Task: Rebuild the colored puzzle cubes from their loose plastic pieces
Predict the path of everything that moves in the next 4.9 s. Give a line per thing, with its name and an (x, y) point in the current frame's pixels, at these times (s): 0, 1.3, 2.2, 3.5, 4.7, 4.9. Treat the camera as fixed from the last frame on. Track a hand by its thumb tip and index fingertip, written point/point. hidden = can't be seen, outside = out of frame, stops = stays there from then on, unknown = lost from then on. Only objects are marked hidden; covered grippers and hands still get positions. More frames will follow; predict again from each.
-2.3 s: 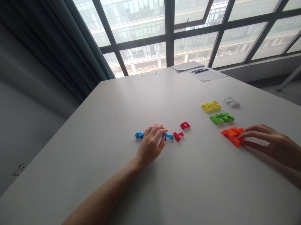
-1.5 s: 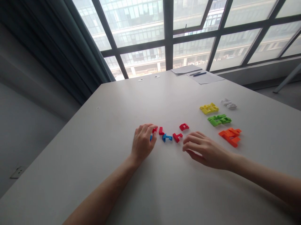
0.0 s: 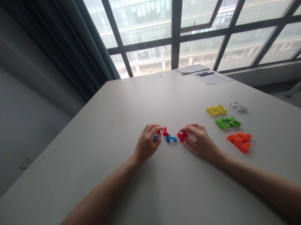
red T-shaped puzzle piece: (182, 137) (176, 147) (178, 147) (177, 144) stops
left hand: (160, 134)/(164, 130) (177, 153)/(172, 147) (177, 152)/(174, 147) (175, 148)/(175, 139) (174, 148)/(175, 142) (177, 152)/(174, 139)
right hand: (184, 137)/(180, 134) (181, 145)/(179, 143) (181, 144)/(179, 142) (182, 144)/(183, 147) (182, 145)/(181, 143) (182, 145)/(182, 142)

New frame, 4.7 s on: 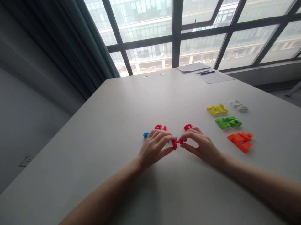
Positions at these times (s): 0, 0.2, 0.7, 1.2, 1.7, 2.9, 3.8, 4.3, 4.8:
red T-shaped puzzle piece: (176, 143) (176, 142) (176, 143) (175, 143) (196, 122) hidden (247, 115) stops
red puzzle piece with square hole: (188, 127) (188, 127) (188, 127) (188, 127) (188, 127) (188, 127) (181, 129) (175, 138) (174, 137)
left hand: (174, 147)/(175, 141) (177, 151)/(174, 138) (177, 151)/(172, 141) (177, 152)/(172, 141) (172, 144)/(171, 134) (159, 131)/(160, 127) (166, 136)/(167, 128) (172, 142)/(173, 137) (170, 141)/(171, 135)
right hand: (182, 144)/(181, 142) (182, 144)/(182, 142) (181, 146)/(181, 143) (181, 145)/(181, 144) (205, 125)/(202, 121) (218, 112)/(213, 109) (182, 132)/(180, 124) (179, 140)/(176, 132) (179, 140)/(178, 130)

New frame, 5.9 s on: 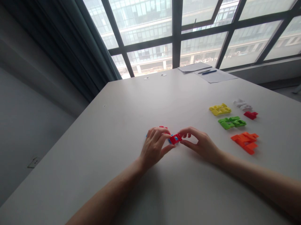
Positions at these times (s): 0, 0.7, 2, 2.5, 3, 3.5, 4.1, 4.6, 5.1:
red puzzle piece with square hole: (175, 139) (177, 139) (263, 113) stops
red puzzle piece with square hole: hidden hidden hidden (160, 130) (161, 130) (164, 133) (167, 136) (166, 131) (167, 130)
red L-shaped puzzle piece: (167, 132) (167, 132) (167, 132) (167, 132) (167, 132) (172, 131) (185, 136) stops
right hand: (181, 141)/(180, 137) (183, 141)/(181, 138) (260, 113)/(262, 110) (266, 105)/(260, 101) (182, 133)/(178, 131) (170, 134)/(170, 131) (181, 130)/(184, 132) (171, 132)/(171, 130) (170, 132)/(171, 129)

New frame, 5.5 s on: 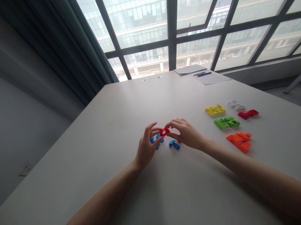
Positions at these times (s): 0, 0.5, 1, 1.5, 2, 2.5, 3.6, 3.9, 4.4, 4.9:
red puzzle piece with square hole: (165, 132) (168, 133) (252, 105) (256, 120) (252, 120) stops
red L-shaped puzzle piece: (180, 138) (180, 138) (180, 138) (180, 138) (180, 138) (180, 138) (183, 143) (183, 144) (183, 143) (180, 149)
left hand: (164, 137)/(157, 124) (164, 138)/(158, 125) (162, 138)/(164, 132) (161, 139)/(165, 134) (161, 139)/(165, 135) (163, 140)/(167, 136) (170, 146)/(171, 142) (169, 146)/(171, 142) (171, 147)/(173, 141) (178, 154)/(178, 148)
right hand: (166, 134)/(166, 131) (169, 135)/(169, 132) (254, 108)/(255, 104) (259, 122)/(258, 118) (259, 121)/(258, 117) (251, 117)/(249, 113) (189, 140)/(183, 139) (186, 144)/(180, 141) (186, 142)/(186, 141) (183, 151)/(185, 148)

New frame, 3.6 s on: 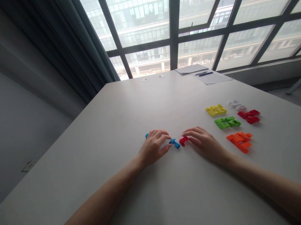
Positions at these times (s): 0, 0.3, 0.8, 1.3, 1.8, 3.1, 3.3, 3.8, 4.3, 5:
red L-shaped puzzle piece: (183, 141) (183, 142) (183, 141) (181, 147) (180, 148) (270, 119) (264, 119) (261, 117) stops
left hand: (170, 144)/(171, 140) (170, 144)/(171, 140) (171, 146)/(173, 139) (178, 152)/(178, 146) (179, 155)/(175, 148) (173, 146)/(175, 137) (173, 146)/(174, 137) (172, 145)/(174, 136) (158, 135)/(163, 129) (151, 129)/(155, 127)
right hand: (189, 139)/(183, 138) (186, 143)/(181, 140) (187, 141)/(187, 140) (183, 150)/(185, 147) (184, 150)/(182, 147) (273, 119)/(276, 117) (268, 121)/(269, 117) (258, 119)/(264, 115) (245, 110)/(241, 108) (177, 142)/(172, 140)

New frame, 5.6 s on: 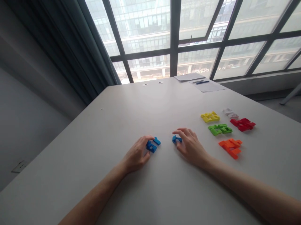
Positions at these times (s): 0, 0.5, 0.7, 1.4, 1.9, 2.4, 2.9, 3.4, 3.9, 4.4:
blue puzzle piece with square hole: (152, 148) (157, 152) (159, 155) (157, 151) (160, 153) (162, 153) (163, 154) (166, 151) (167, 150) (166, 148)
blue puzzle piece with square hole: hidden hidden hidden hidden hidden hidden (147, 149) (149, 146) (156, 150) (162, 157)
left hand: (147, 152)/(155, 140) (156, 154)/(156, 150) (157, 156)/(157, 153) (159, 156)/(157, 146) (158, 158)/(160, 148) (160, 160)/(159, 151) (148, 152)/(156, 140) (148, 151)/(154, 144) (157, 156)/(157, 148) (162, 166)/(163, 157)
right hand: (179, 142)/(173, 135) (173, 152)/(167, 151) (171, 155)/(166, 153) (172, 160)/(168, 162) (172, 154)/(165, 150) (170, 155)/(167, 154) (168, 157)/(165, 152) (169, 155)/(167, 152) (169, 154)/(168, 150) (167, 157)/(168, 154)

